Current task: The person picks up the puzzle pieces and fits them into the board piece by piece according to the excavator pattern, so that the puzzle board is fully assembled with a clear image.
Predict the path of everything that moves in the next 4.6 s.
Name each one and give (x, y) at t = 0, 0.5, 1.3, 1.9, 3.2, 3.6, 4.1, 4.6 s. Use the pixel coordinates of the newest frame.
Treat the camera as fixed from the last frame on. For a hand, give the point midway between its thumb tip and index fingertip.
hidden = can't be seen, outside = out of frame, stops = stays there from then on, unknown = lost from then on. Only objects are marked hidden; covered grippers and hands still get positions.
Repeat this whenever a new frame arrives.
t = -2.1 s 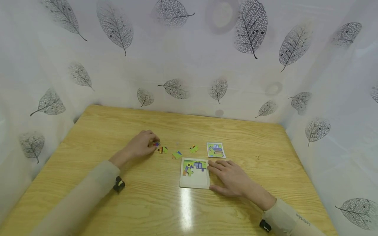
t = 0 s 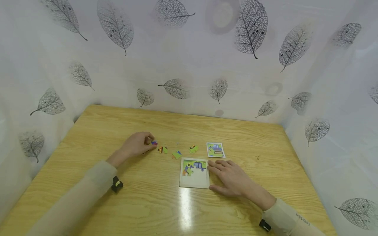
purple and red center puzzle piece: (152, 142) (152, 144) (158, 148) (179, 163) (195, 173) stops
left hand: (154, 144) (153, 145) (156, 146) (176, 160) (193, 171) (193, 171) (194, 173) (194, 174)

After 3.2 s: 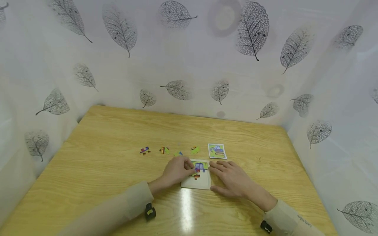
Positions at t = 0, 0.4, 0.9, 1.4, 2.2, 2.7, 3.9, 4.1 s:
left hand: (194, 172) (194, 171) (195, 174) (195, 175) (195, 175) (184, 166) (142, 150) (143, 151)

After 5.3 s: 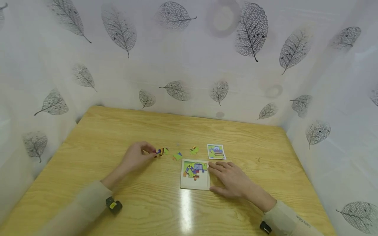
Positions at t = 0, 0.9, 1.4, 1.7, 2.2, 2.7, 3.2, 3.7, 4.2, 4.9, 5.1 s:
purple and dark red edge puzzle piece: (159, 152) (194, 173) (201, 174) stops
left hand: (155, 153) (191, 170) (200, 173) (201, 174) (201, 175) (201, 175) (201, 176) (201, 176) (190, 163) (173, 158) (175, 159)

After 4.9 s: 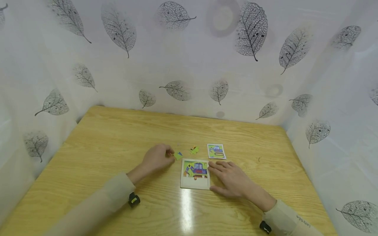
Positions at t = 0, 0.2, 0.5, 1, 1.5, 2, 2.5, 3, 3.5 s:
green puzzle piece with blue corner: (178, 155) (178, 155) (178, 155) (170, 163) (169, 164) (171, 166) (172, 166) (170, 166) (174, 167)
left hand: (173, 158) (175, 158) (174, 158) (166, 162) (162, 166) (168, 167) stops

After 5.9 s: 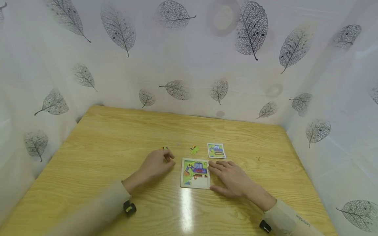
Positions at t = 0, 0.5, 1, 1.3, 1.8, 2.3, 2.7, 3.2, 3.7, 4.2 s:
green puzzle piece with small red mark: (194, 149) (194, 149) (194, 149) (194, 150) (193, 149) (190, 150) (189, 151) (188, 154) (195, 177) (196, 180)
left hand: (174, 162) (166, 152) (183, 149) (190, 152) (193, 152) (188, 153) (186, 154) (185, 154) (191, 176) (193, 181)

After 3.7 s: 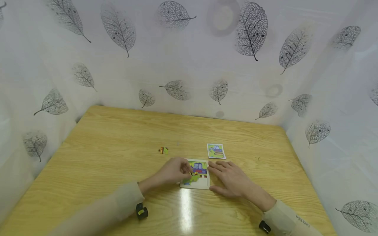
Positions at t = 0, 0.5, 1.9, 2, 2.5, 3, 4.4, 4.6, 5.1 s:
green puzzle piece with orange-black track: (164, 151) (164, 151) (164, 151) (163, 150) (166, 151) (166, 152) (185, 162) (192, 172) (202, 180)
left hand: (191, 176) (193, 181) (160, 151) (161, 152) (168, 154) (166, 153) (183, 163) (190, 173) (200, 181)

